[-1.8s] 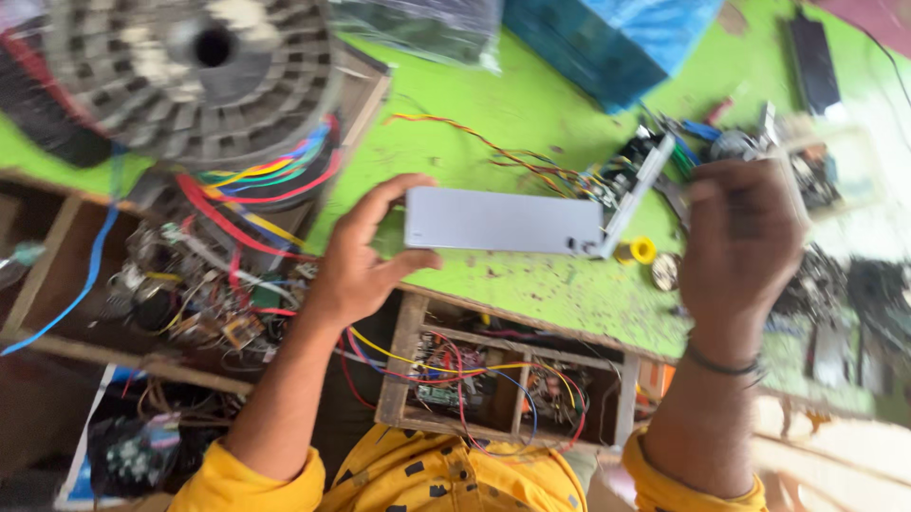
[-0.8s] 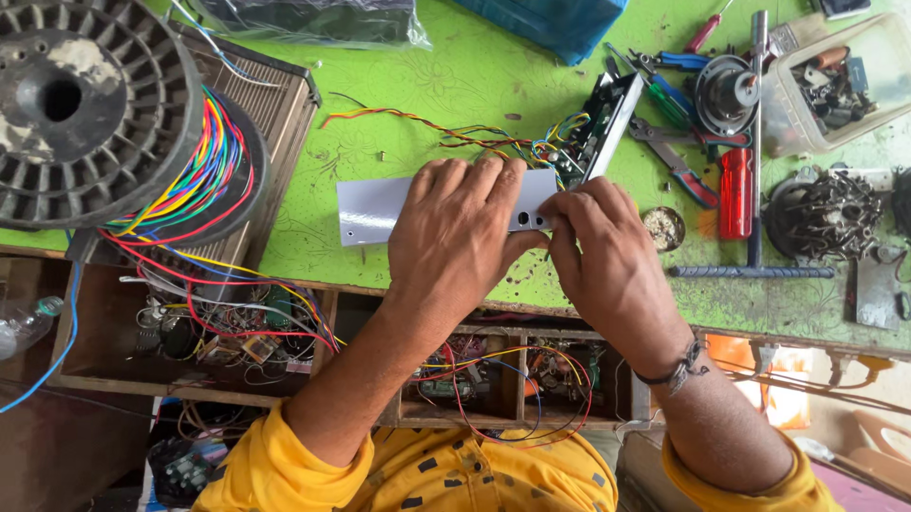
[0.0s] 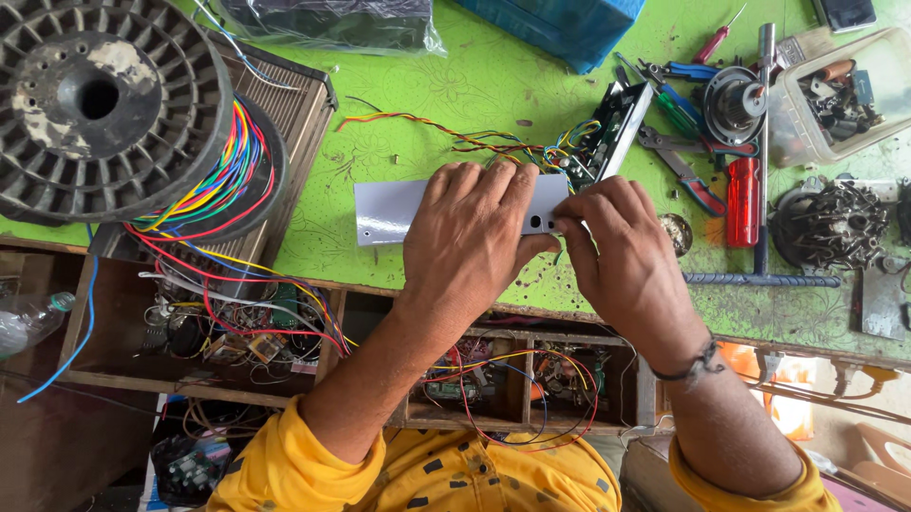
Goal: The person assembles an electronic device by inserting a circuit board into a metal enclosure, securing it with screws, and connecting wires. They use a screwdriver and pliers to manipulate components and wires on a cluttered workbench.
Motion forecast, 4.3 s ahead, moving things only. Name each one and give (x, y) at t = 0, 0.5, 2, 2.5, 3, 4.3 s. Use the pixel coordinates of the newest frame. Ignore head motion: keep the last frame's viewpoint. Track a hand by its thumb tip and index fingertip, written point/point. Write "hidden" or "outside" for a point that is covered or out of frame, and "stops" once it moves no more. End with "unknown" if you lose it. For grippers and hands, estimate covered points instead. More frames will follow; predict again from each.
grey vented metal cover: (458, 208) (459, 206) (500, 216) (510, 202) (515, 189) (513, 190)
grey metal chassis base: hidden hidden (503, 208) (509, 193) (518, 178) (515, 180)
left hand: (554, 246)/(526, 163) (558, 244)/(528, 162) (503, 271)/(430, 171) (512, 260)/(448, 155) (556, 230)/(500, 125) (552, 243)/(495, 127)
right hand: (565, 224)/(567, 211) (563, 227)/(569, 212) (756, 140)/(751, 139) (556, 151)/(564, 143) (584, 134)/(580, 118) (575, 140)/(575, 126)

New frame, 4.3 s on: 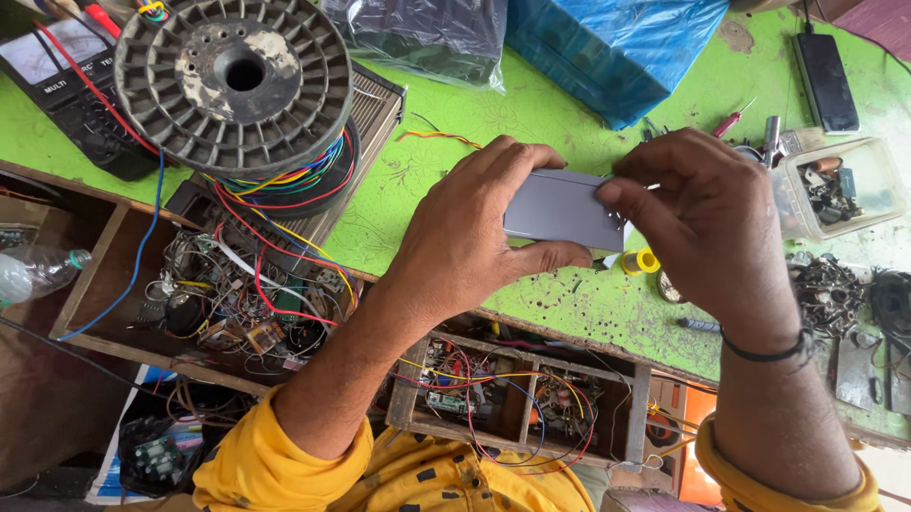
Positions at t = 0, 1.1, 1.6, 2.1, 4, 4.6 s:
grey vented metal cover: (562, 218) (566, 218) (538, 233) (537, 295) hidden (632, 27)
grey metal chassis base: (565, 209) (555, 212) (520, 211) hidden (581, 361) (522, 319)
left hand: (590, 267)/(555, 163) (579, 268)/(544, 167) (499, 270)/(467, 203) (493, 314)/(485, 283) unknown
right hand: (617, 184)/(619, 174) (734, 235)/(736, 227) unknown

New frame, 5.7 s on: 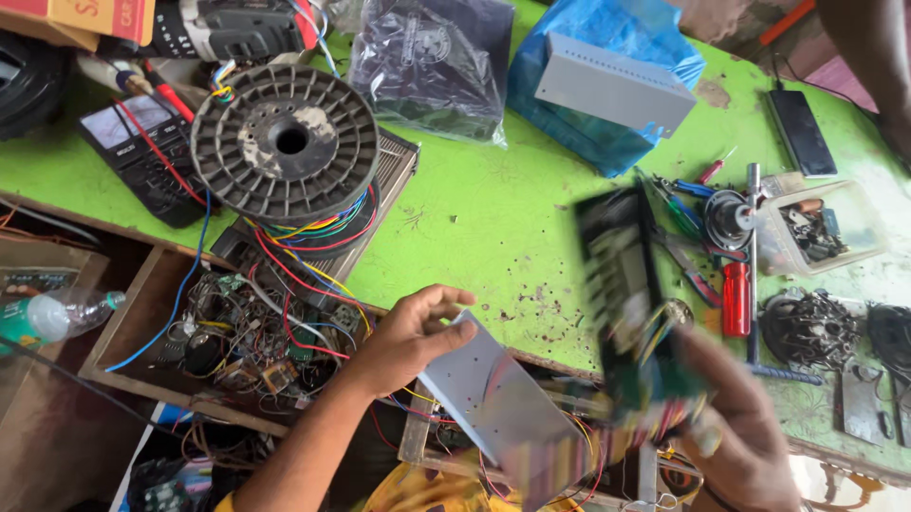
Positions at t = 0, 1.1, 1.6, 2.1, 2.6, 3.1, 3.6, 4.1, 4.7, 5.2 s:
grey metal chassis base: (495, 405) (463, 460) (460, 493) (462, 497) (461, 502) (461, 505) (459, 502) (518, 350) (504, 358) (467, 376)
black front panel with circuit board and wires: (629, 299) (521, 434) (522, 474) (521, 480) (517, 485) (517, 482) (509, 470) (545, 299) (520, 311) (488, 335)
left hand: (473, 325)/(475, 301) (506, 408)/(477, 357) (477, 401)/(480, 386) (486, 401)/(488, 387) (486, 400)/(489, 394) (486, 403)/(487, 394) (487, 408)/(495, 377) (456, 264)/(465, 254) (434, 291)/(438, 268) (386, 330)/(399, 282)
right hand: (688, 410)/(678, 326) (510, 466)/(534, 403) (518, 479)/(521, 415) (514, 484)/(525, 420) (510, 491)/(521, 425) (506, 488)/(520, 425) (529, 479)/(522, 410) (624, 384)/(637, 303) (598, 363)/(602, 310) (560, 394)/(576, 337)

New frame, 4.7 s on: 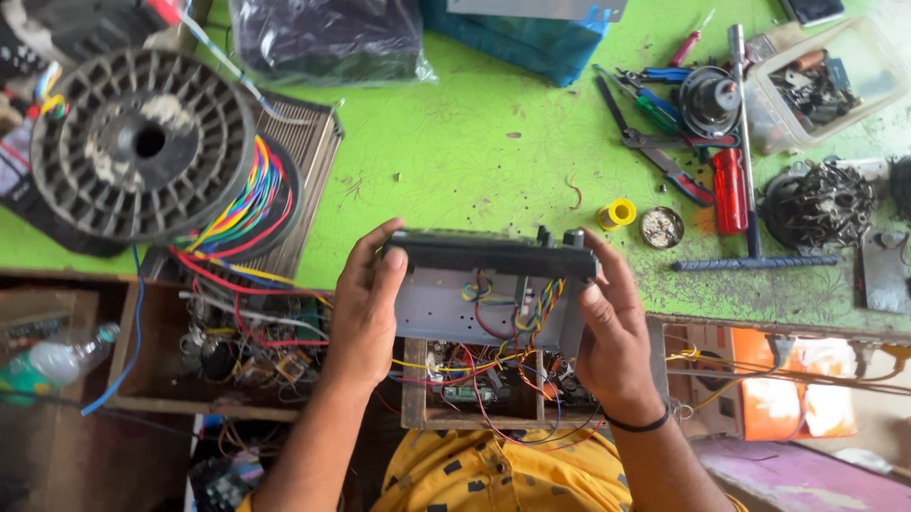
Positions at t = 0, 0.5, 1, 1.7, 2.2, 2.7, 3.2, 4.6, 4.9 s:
grey metal chassis base: (487, 306) (447, 333) (478, 328) (498, 214) (547, 180) (537, 232) (527, 244) (478, 237) (518, 232)
black front panel with circuit board and wires: (491, 255) (458, 288) (478, 275) (528, 190) (566, 162) (564, 222) (560, 240) (516, 241) (547, 234)
left hand: (398, 253)/(402, 227) (351, 306)/(364, 252) (393, 291)/(386, 253) (553, 232)/(515, 142) (577, 208)/(552, 128) (551, 272)/(548, 170) (557, 302)/(541, 198) (512, 284)/(523, 178) (524, 284)/(521, 199)
right hand: (583, 291)/(586, 232) (545, 332)/(557, 268) (584, 280)/(565, 256) (578, 266)/(599, 171) (715, 275)/(710, 171) (528, 266)/(547, 198) (515, 295)/(545, 210) (628, 224)/(628, 206) (587, 234)/(587, 213)

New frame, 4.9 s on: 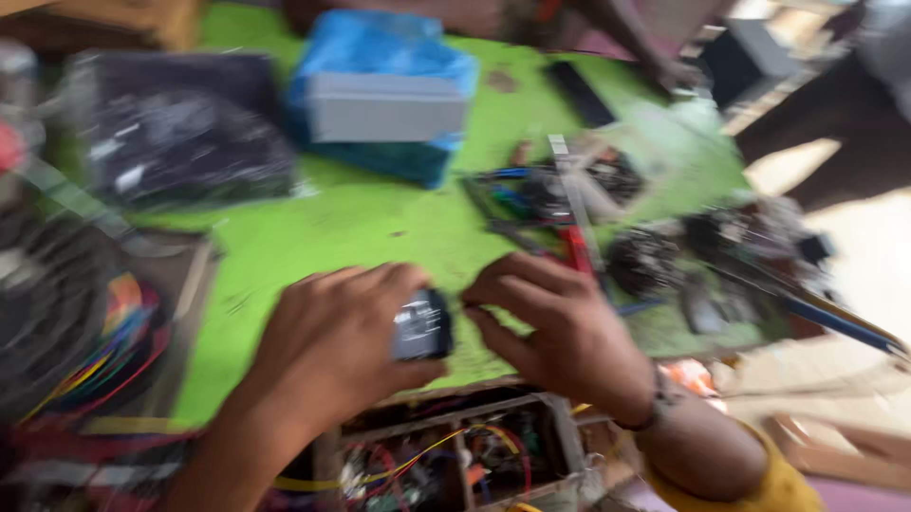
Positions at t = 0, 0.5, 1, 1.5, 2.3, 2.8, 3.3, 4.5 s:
grey metal chassis base: (413, 327) (425, 336) (430, 332) (431, 335) (432, 336) (426, 340) (426, 341) (346, 326)
black front panel with circuit board and wires: (440, 324) (449, 333) (448, 326) (450, 335) (453, 337) (448, 342) (449, 341) (386, 323)
left hand: (427, 375)/(411, 296) (452, 368)/(408, 296) (453, 365)/(414, 294) (446, 361)/(416, 292) (444, 364)/(413, 293) (445, 362)/(412, 295) (447, 368)/(409, 295) (394, 381)/(368, 290)
right hand: (469, 320)/(465, 303) (449, 329)/(428, 311) (458, 332)/(433, 314) (447, 322)/(441, 306) (443, 320)/(436, 308) (435, 329)/(431, 315) (432, 334)/(429, 316) (606, 194)/(610, 208)

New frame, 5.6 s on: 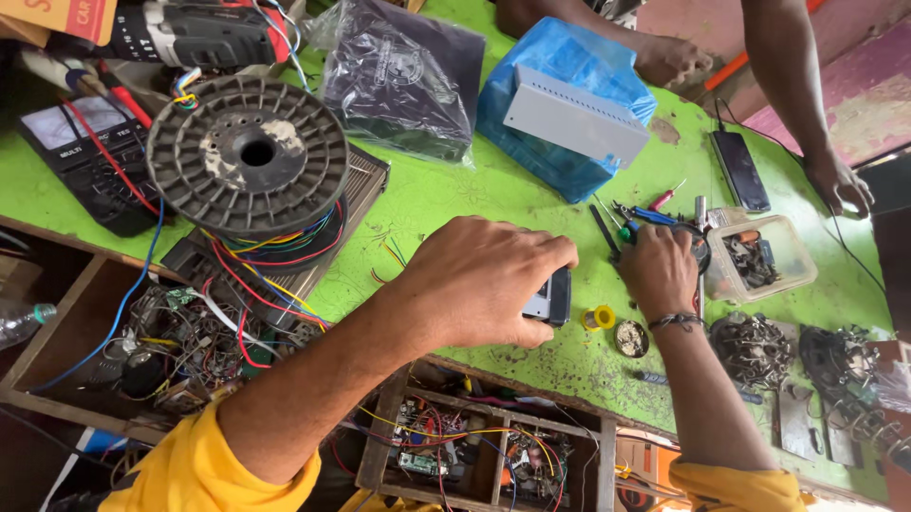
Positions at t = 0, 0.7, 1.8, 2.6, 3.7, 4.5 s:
green-handled screwdriver: (623, 232) (698, 274) (614, 243) (616, 226) (629, 251) (639, 230)
left hand: (540, 331)/(553, 267) (544, 337)/(558, 271) (542, 341)/(549, 259) (538, 341)/(534, 273) (538, 341)/(535, 276) (539, 341)/(538, 269)
right hand: (634, 242)/(645, 234) (743, 279)/(763, 231) (626, 248)/(669, 190) (666, 226)/(727, 204) (670, 230)/(721, 223) (600, 231)/(682, 183)

